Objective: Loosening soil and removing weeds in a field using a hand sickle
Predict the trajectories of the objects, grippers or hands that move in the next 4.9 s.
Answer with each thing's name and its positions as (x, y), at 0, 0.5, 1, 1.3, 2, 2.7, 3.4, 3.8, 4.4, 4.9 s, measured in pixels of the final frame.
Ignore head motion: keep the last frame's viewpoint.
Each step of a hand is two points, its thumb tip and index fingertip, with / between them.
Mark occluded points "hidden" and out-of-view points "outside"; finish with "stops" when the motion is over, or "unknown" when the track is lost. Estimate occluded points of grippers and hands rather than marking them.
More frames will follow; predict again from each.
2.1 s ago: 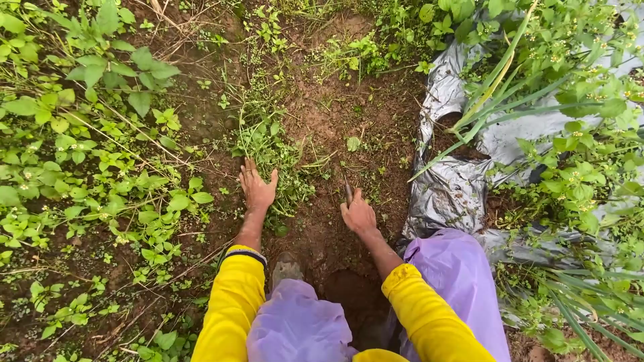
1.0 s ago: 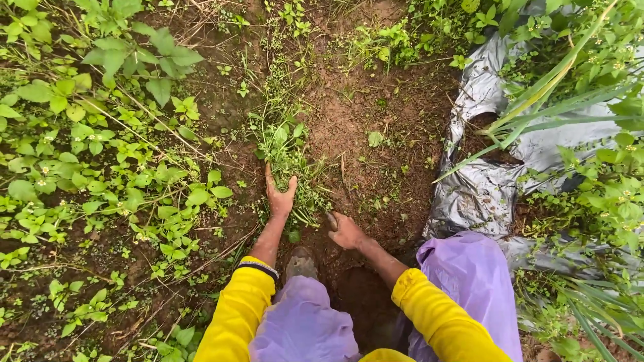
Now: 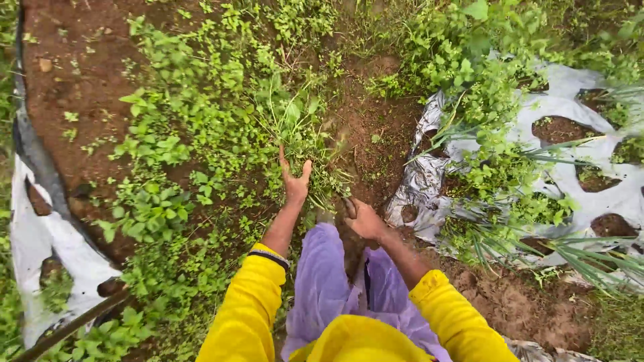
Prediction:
curved hand sickle: (342, 195) (305, 230) (314, 289) (326, 344) outside outside outside outside outside outside
bunch of cut green weeds: (300, 136) (224, 178) (214, 289) outside outside outside outside stops
left hand: (310, 159)/(279, 143) (242, 212)/(195, 205) (237, 319)/(193, 330) outside outside outside outside outside outside outside
right hand: (345, 220)/(345, 209) (322, 272)/(315, 253) (345, 317)/(333, 301) (367, 359)/(357, 349) outside outside outside outside outside outside

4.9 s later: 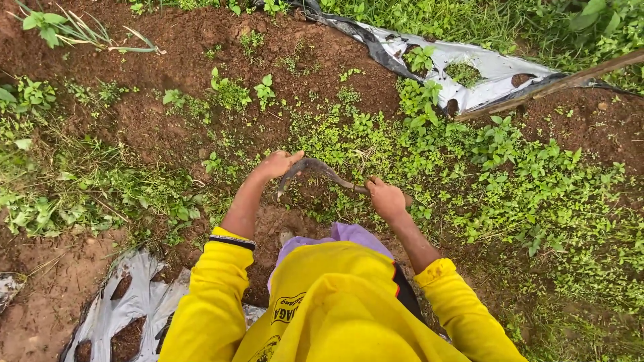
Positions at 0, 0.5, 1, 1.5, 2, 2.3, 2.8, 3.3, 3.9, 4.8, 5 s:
curved hand sickle: (337, 178) (347, 168) (348, 162) (359, 152) (336, 155) (321, 160) (306, 172) (306, 188) (317, 189) (323, 185) (342, 194)
left hand: (306, 154)/(292, 171) (303, 152)/(291, 162) (294, 152)/(283, 171) (258, 167)/(254, 170) (260, 172)/(254, 176) (281, 172)/(284, 140) (291, 173)/(292, 138) (268, 200)/(260, 169) (220, 244)/(217, 239) (235, 230)/(225, 249) (254, 224)/(243, 225)
right hand: (372, 193)/(366, 186) (380, 188)/(376, 184) (382, 186)/(377, 181) (357, 191)/(359, 185) (341, 192)/(346, 185) (329, 202)/(332, 192) (316, 211)/(323, 197) (307, 222)/(316, 214) (308, 211)/(318, 211) (313, 210)/(322, 210) (331, 217)/(337, 222)

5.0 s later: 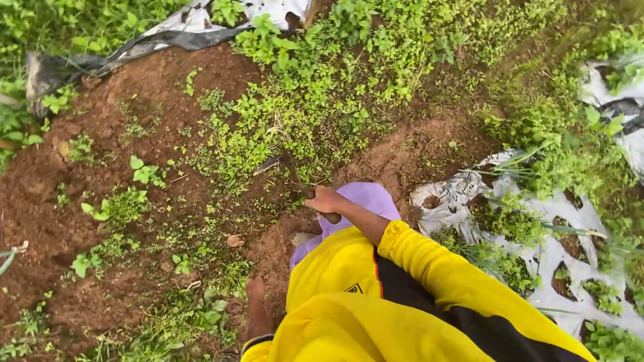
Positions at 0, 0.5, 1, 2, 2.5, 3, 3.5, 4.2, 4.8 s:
curved hand sickle: (295, 175) (374, 149) (471, 160) (496, 169) (515, 118) (514, 51) (502, 38) (513, 27) (517, 49)
left hand: (265, 265)/(258, 275) (299, 217)/(300, 218) (385, 137)/(375, 137) (388, 124)/(381, 129) (439, 70)/(433, 74) (449, 75)/(432, 76) (535, 116)/(521, 118) (594, 133)/(570, 137) (561, 150)/(544, 155)
right hand: (307, 199)/(315, 196) (377, 167)/(386, 178) (461, 174)/(458, 186) (497, 183)/(486, 187) (515, 125)/(508, 140) (516, 66)/(514, 76) (511, 53)/(513, 59) (524, 40)/(535, 41) (530, 51)/(535, 54)

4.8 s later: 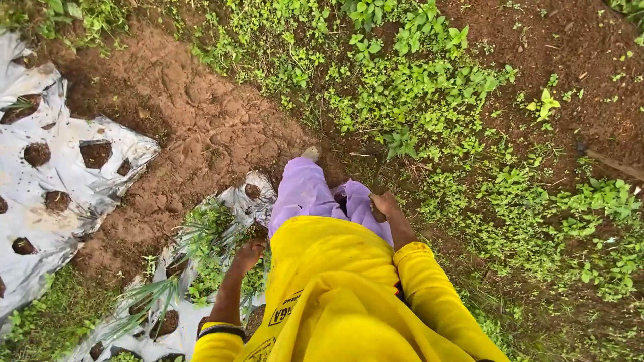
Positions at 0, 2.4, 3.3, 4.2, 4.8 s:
curved hand sickle: (370, 179) (307, 107) (309, 99) (332, 93) (335, 90)
left hand: (263, 247)/(261, 237) (256, 212)/(253, 201) (298, 80)/(285, 64) (289, 83)/(288, 83) (284, 85)/(284, 87)
right hand: (371, 193)/(371, 200) (305, 130)/(313, 124) (307, 129)/(312, 127) (311, 119)/(315, 118) (310, 112)/(313, 112)

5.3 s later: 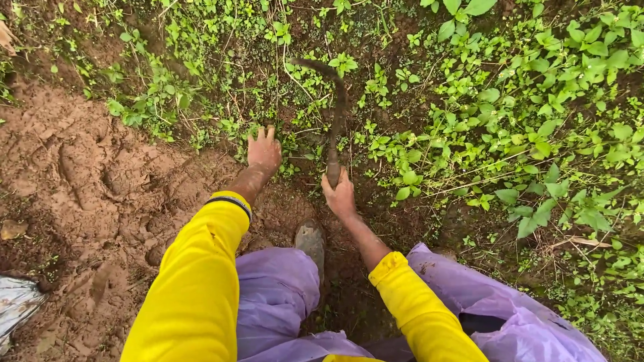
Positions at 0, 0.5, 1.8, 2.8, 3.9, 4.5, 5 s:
curved hand sickle: (338, 121) (313, 156) (327, 188) (330, 189) (352, 154) (340, 161) (362, 172)
small leafy weed clump: (285, 151) (287, 159) (288, 175) (287, 186) (298, 205) stops
left hand: (277, 152)/(273, 146) (280, 157)/(274, 161) (275, 185)/(276, 183) (273, 192)/(272, 192) (306, 141)/(293, 126) (292, 140)/(288, 143) (330, 159)/(308, 152)
right hand: (323, 178)/(328, 177) (318, 209)/(327, 198) (337, 230)/(348, 215) (351, 228)/(359, 212) (347, 207)/(355, 200) (339, 208)/(349, 195) (358, 220)/(368, 209)

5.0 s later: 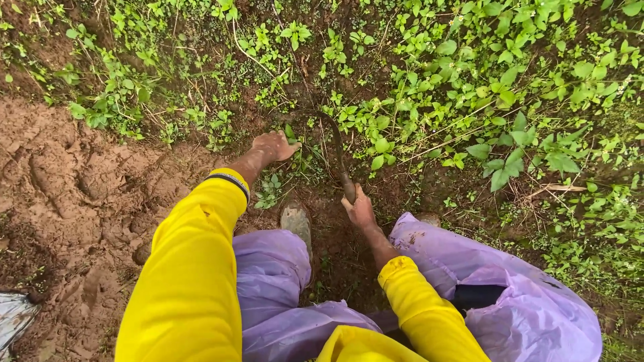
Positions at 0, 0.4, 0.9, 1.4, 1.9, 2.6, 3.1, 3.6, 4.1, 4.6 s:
curved hand sickle: (339, 151) (344, 161) (351, 153) (338, 159) (337, 198) (369, 150) (368, 168) (370, 174) (359, 183) (362, 184)
left hand: (302, 141)/(281, 136) (309, 157)/(295, 147) (295, 152)/(289, 152) (295, 151)/(289, 154) (282, 177)/(278, 181) (319, 118)/(311, 100) (327, 266)/(310, 229) outside (276, 317)/(261, 310) outside
right hand: (340, 199)/(350, 188) (347, 209)/(359, 199) (346, 201)/(352, 195) (339, 203)/(347, 195) (352, 239)/(363, 225) (344, 197)/(350, 191) (351, 215)/(366, 196) (356, 223)/(362, 216) (353, 227)/(358, 217) (353, 229)/(360, 216)

